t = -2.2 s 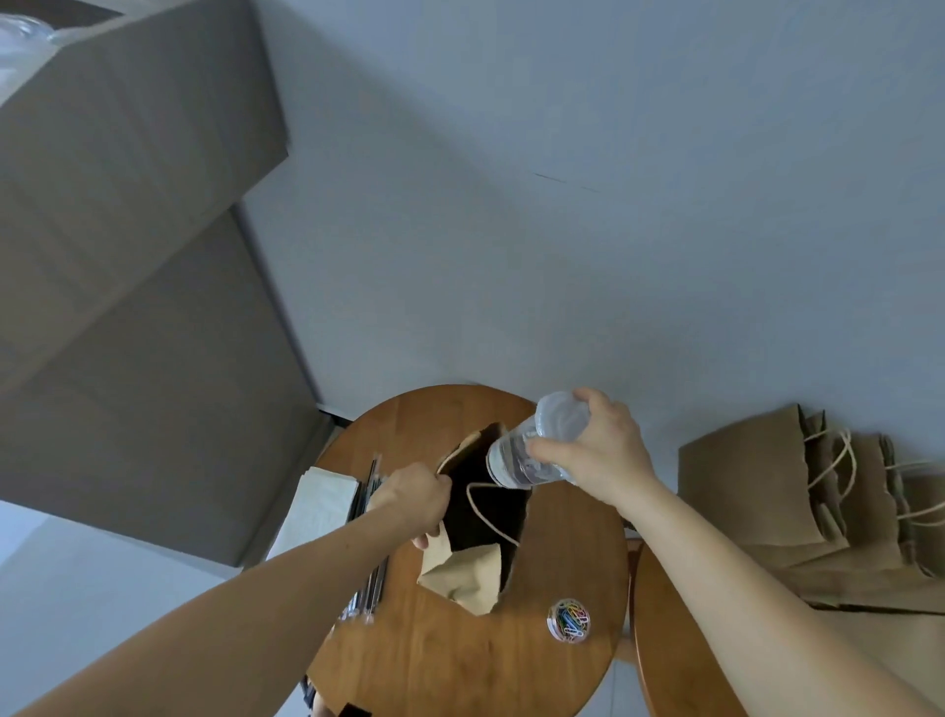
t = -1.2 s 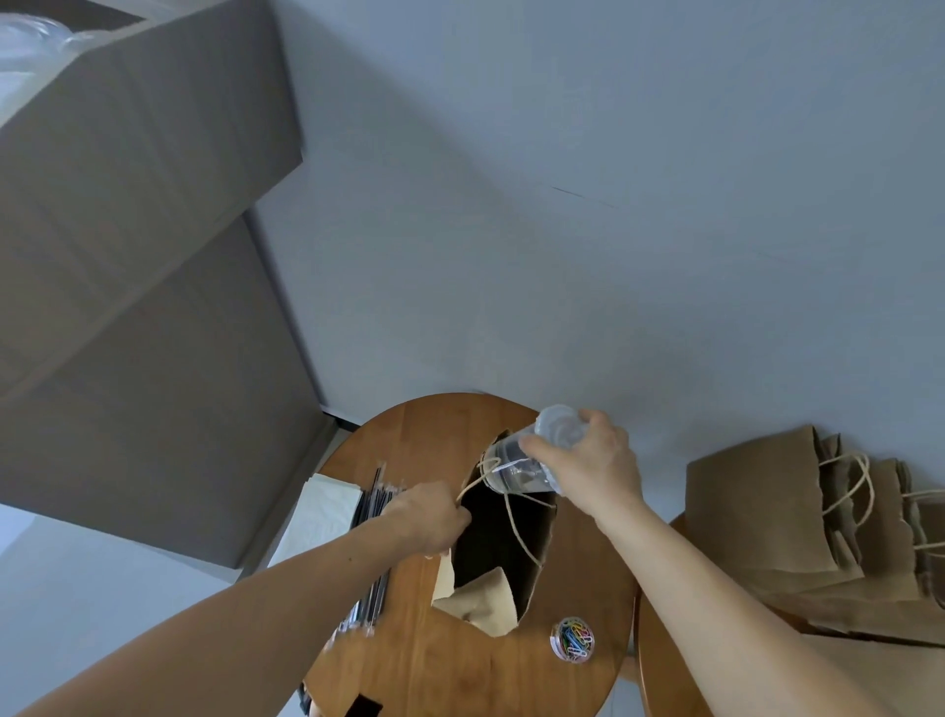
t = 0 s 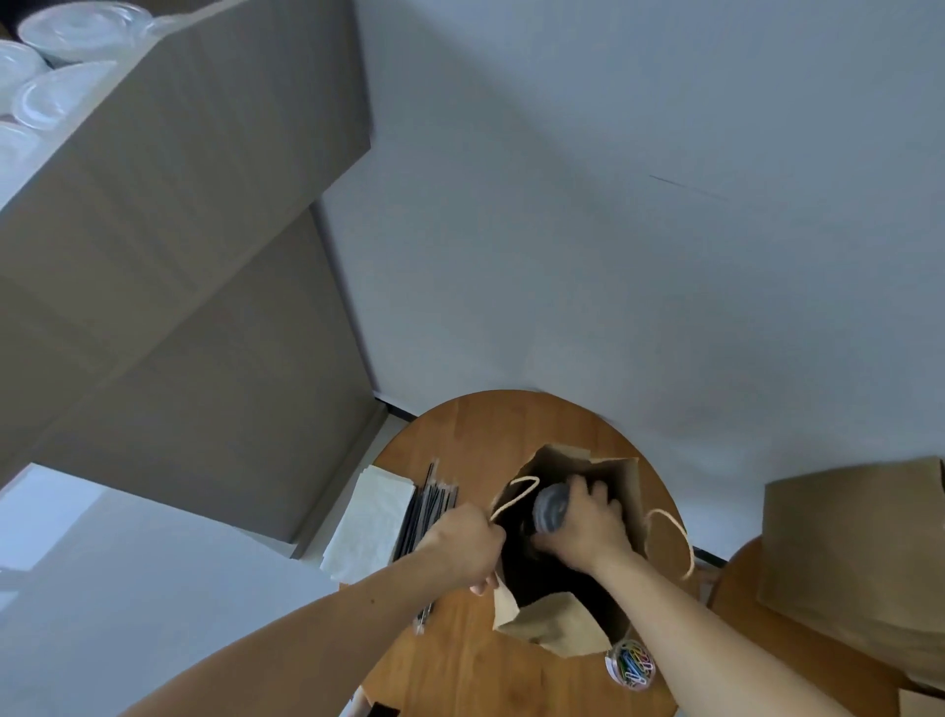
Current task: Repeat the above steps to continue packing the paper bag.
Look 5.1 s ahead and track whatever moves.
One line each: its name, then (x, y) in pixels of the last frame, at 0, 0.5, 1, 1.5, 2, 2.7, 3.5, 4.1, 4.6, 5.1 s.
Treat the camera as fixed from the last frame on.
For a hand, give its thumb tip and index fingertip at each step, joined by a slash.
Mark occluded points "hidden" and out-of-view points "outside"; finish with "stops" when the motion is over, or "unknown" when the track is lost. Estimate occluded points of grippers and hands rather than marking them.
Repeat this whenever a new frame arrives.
brown paper bag: (569, 554) (566, 547) (552, 535) (540, 545) stops
clear lidded plastic cup: (554, 512) (524, 536) (527, 535) hidden hidden hidden hidden hidden hidden hidden
white paper napkin: (369, 523) (369, 523) (369, 523) (369, 523) (369, 523) (363, 522) (366, 518) (375, 499) (370, 501) (402, 446)
wrapped black straw: hidden hidden hidden hidden hidden hidden hidden hidden (427, 546) (404, 460)
left hand: (490, 529)/(493, 553) (489, 519)/(493, 536) (505, 517)/(486, 534) (427, 467)/(425, 469) (344, 486)/(350, 475) (325, 511)/(336, 504) (335, 510)/(339, 500) (367, 490)/(372, 490) (359, 489)/(371, 493) (399, 444)/(401, 455)
right hand: (531, 538)/(566, 482) (521, 556)/(526, 501) (532, 533)/(524, 499) (488, 424)/(483, 414) (401, 508)/(413, 531) (401, 526)/(399, 547) (390, 513)/(391, 528) (429, 509)/(434, 521) (425, 546)/(424, 566) (399, 463)/(400, 474)

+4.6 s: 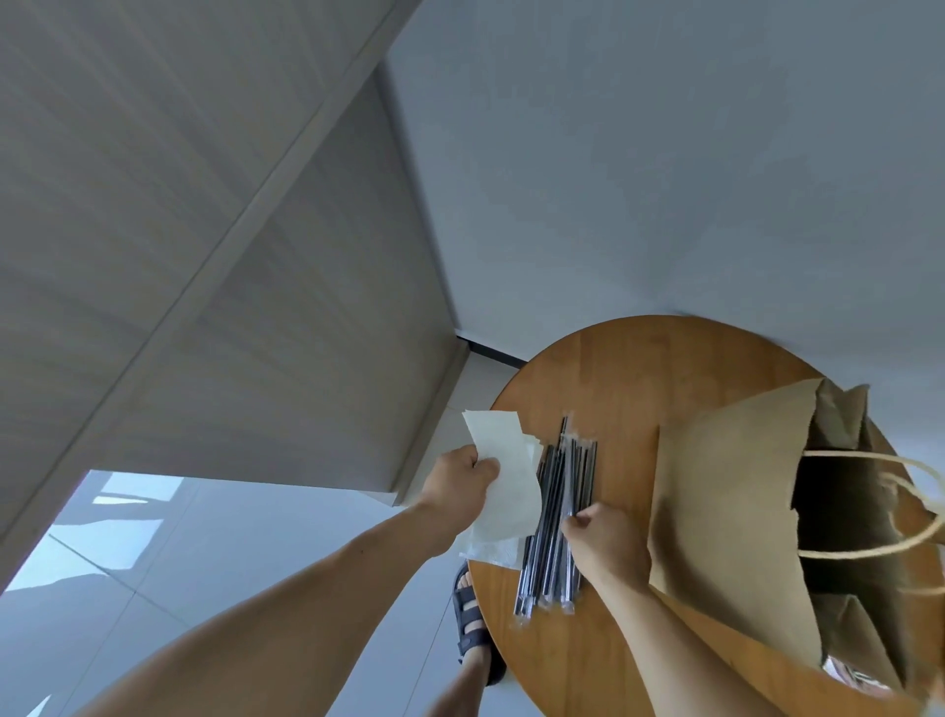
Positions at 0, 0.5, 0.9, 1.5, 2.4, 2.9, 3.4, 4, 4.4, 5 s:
brown paper bag: (768, 525) (768, 525) (768, 525) (768, 525) (757, 555) (769, 550) (822, 529) (784, 554) (761, 531) (778, 531)
white paper napkin: (503, 473) (575, 417) (651, 369) outside (846, 380) (880, 452) (740, 515) (779, 542) (818, 564) hidden
wrapped black straw: (570, 517) (574, 435) (651, 384) outside (832, 398) (869, 450) (737, 508) (773, 530) hidden hidden
left hand: (488, 460)/(501, 462) (564, 413)/(570, 429) (659, 352)/(661, 339) outside (725, 493)/(716, 516) (700, 484)/(697, 514) (707, 488)/(707, 515) (726, 496)/(714, 492) (826, 548)/(778, 490) (804, 522)/(801, 562)
right hand: (568, 518)/(570, 542) (565, 438)/(571, 456) (666, 395)/(711, 370) outside (834, 406)/(836, 383) (848, 454)/(857, 442) (740, 516)/(749, 514) (771, 484)/(783, 451) outside/(885, 461) (891, 528)/(861, 465)

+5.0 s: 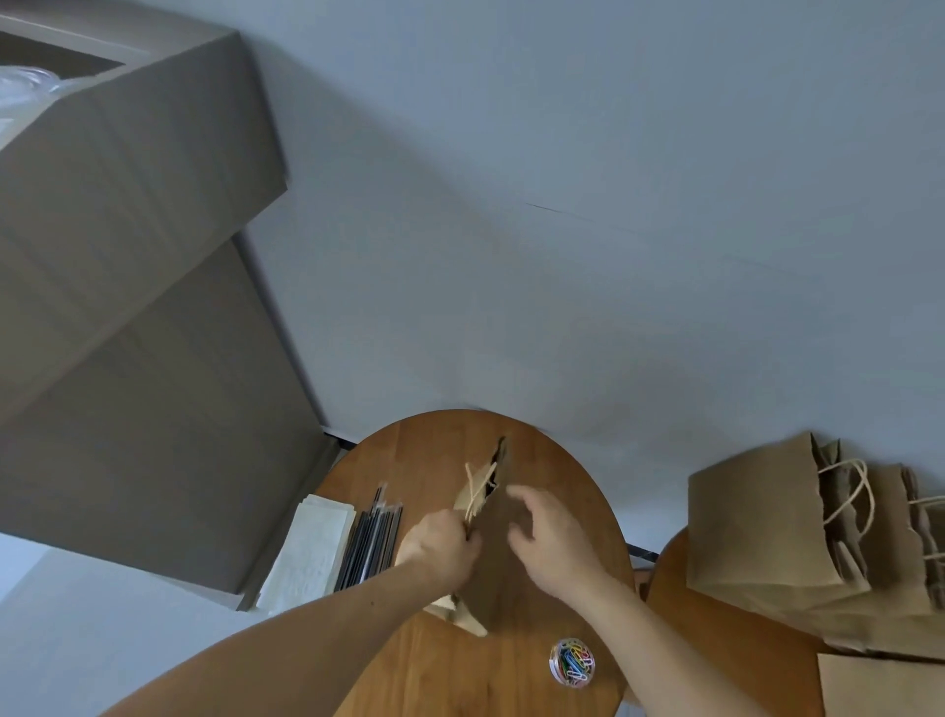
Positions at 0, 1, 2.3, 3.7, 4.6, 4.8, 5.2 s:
brown paper bag: (480, 547) (518, 540) (529, 549) (500, 543) stops
yellow paper clip: hidden hidden (572, 657) (504, 531) (491, 491) (490, 495) (491, 503)
left hand: (473, 530)/(463, 553) (488, 495)/(485, 498) (487, 510)/(490, 511) (483, 502)/(482, 506) (480, 496)/(484, 499) (477, 497)/(478, 502) (481, 498)/(476, 505)
right hand: (509, 525)/(503, 490) (601, 567)/(594, 566) (575, 658)/(575, 647) (498, 538)/(497, 523) (494, 487)/(488, 480) (494, 490)/(485, 487) (492, 499)/(498, 496)

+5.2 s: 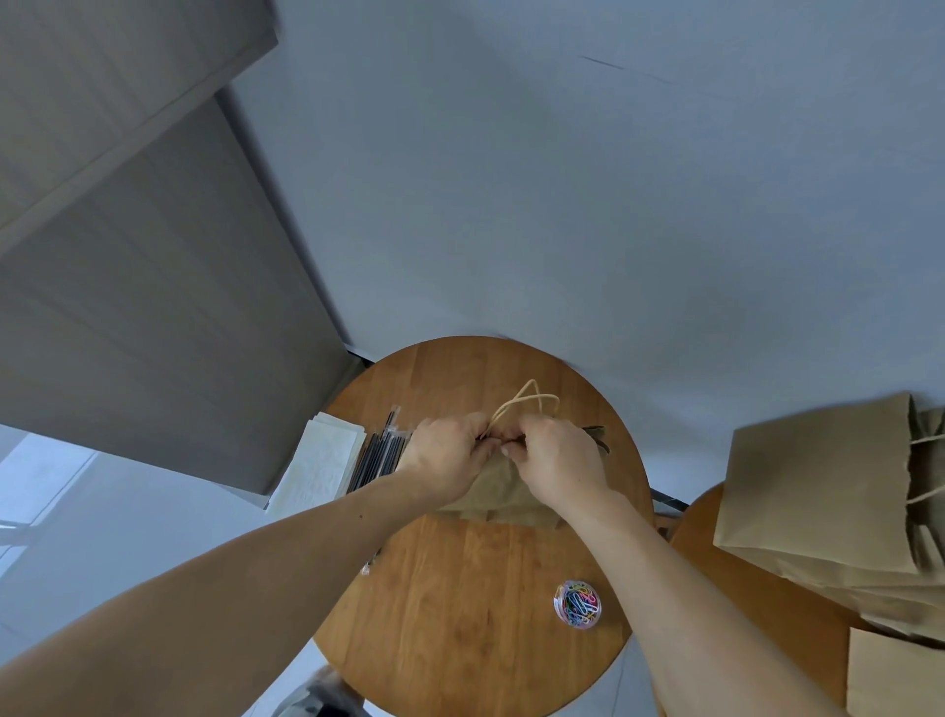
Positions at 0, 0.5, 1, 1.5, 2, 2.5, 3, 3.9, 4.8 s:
brown paper bag: (502, 482) (513, 482) (506, 474) (286, 514) hidden hidden hidden outside outside
yellow paper clip: (503, 441) (511, 447) (500, 410) (335, 315) hidden hidden hidden outside hidden
left hand: (492, 434)/(486, 441) (443, 472)/(445, 446) (416, 433)/(430, 438) (166, 390)/(181, 418) unknown
right hand: (505, 436)/(512, 434) (577, 487)/(611, 422) (589, 437)/(588, 444) (511, 359)/(517, 366) unknown

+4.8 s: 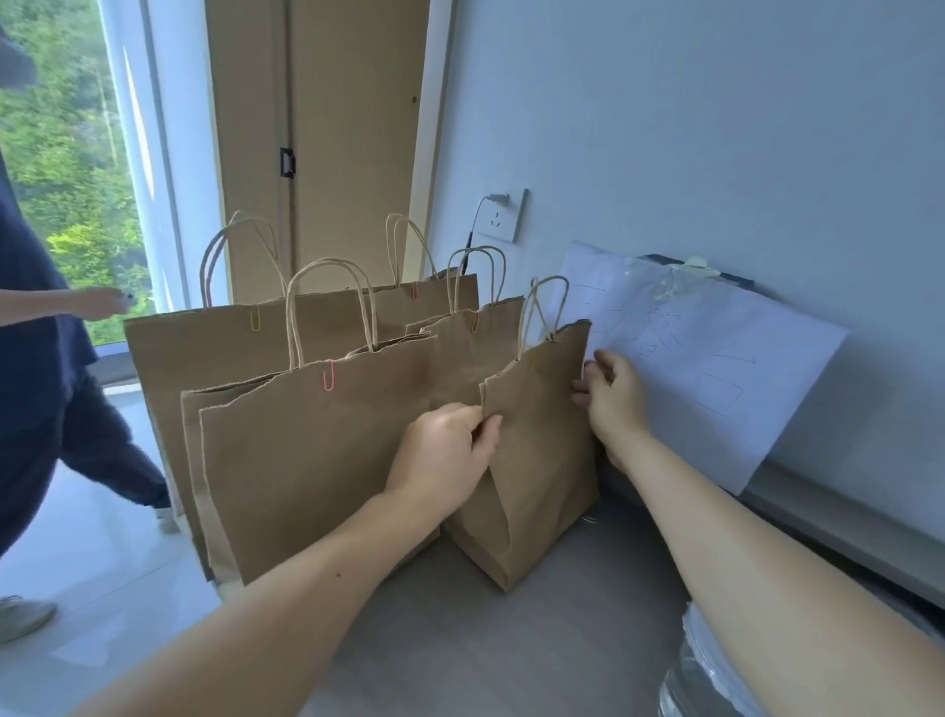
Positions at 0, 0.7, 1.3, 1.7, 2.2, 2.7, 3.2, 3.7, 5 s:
brown paper bag: (529, 455) (525, 418) stops
left hand: (492, 415)/(467, 448) (889, 678)/(802, 540) unknown
right hand: (592, 365)/(597, 351) outside unknown

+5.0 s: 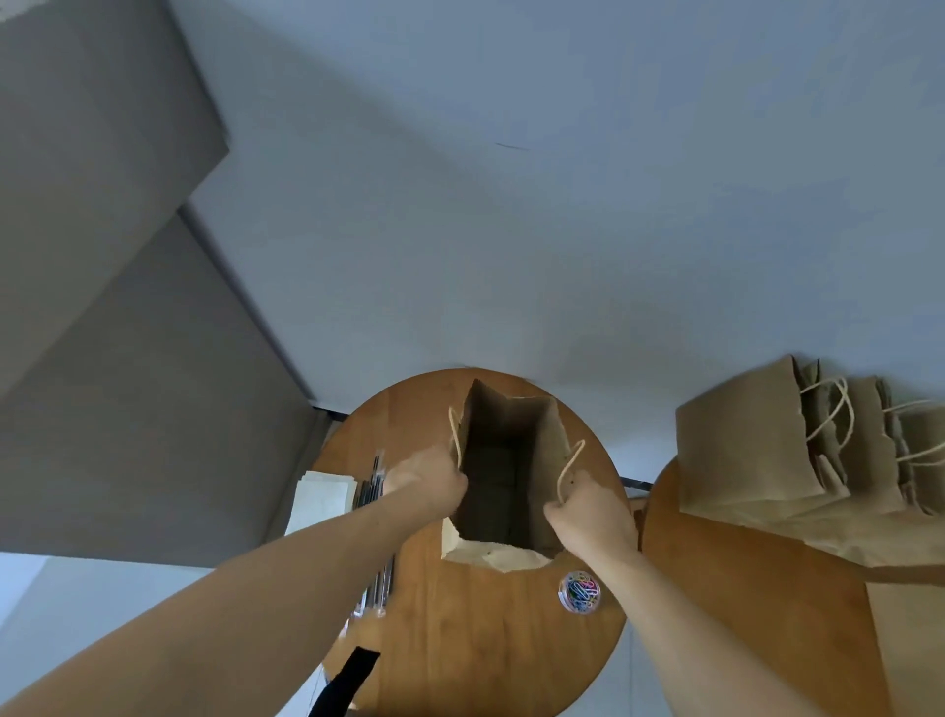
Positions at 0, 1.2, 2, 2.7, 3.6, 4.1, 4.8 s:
brown paper bag: (505, 480) (476, 522) (476, 522) (476, 522) (476, 522) (481, 519) (484, 510)
clear lidded plastic cup: outside outside outside outside (539, 283) (524, 395) (528, 414)
left hand: (455, 467)/(448, 472) (334, 316)/(315, 246) outside outside (437, 328)/(441, 254) (498, 508)/(478, 446) (480, 494)/(467, 504)
right hand: (551, 497)/(562, 500) (449, 336)/(456, 290) outside outside (509, 290)/(539, 189) (507, 402)/(541, 332) (515, 431)/(538, 351)

